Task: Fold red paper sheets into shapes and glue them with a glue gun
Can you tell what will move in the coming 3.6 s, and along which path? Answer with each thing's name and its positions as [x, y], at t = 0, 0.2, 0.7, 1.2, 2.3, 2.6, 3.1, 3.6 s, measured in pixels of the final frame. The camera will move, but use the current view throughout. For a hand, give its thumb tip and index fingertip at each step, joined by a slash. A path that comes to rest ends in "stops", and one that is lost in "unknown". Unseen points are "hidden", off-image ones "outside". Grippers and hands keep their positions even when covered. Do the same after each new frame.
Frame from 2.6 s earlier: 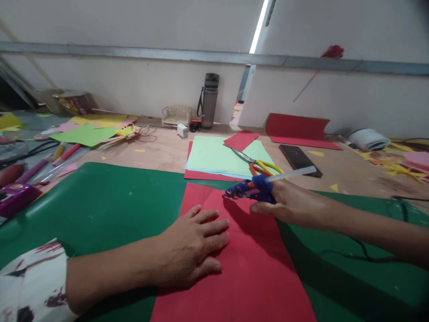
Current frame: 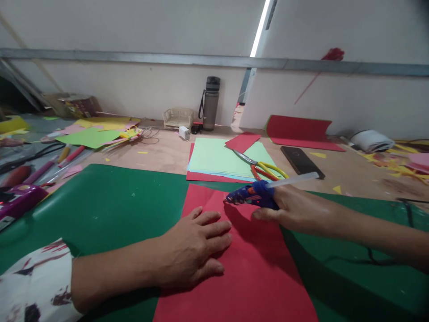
blue hot glue gun: [258, 194] [260, 192] [270, 176] [272, 174] [278, 180] [280, 182] [280, 180] [280, 178]
left hand: [227, 271]/[235, 244] [227, 273]/[235, 245] [230, 267]/[235, 249] [251, 192]/[251, 205] [245, 214]/[249, 227] [243, 219]/[250, 235] [238, 225]/[252, 237] [235, 226]/[236, 236]
right hand: [251, 210]/[252, 209] [250, 210]/[256, 210] [261, 180]/[253, 194] [264, 190]/[259, 204] [270, 209]/[255, 210] [271, 203]/[267, 218] [268, 198]/[271, 215] [268, 196]/[275, 215]

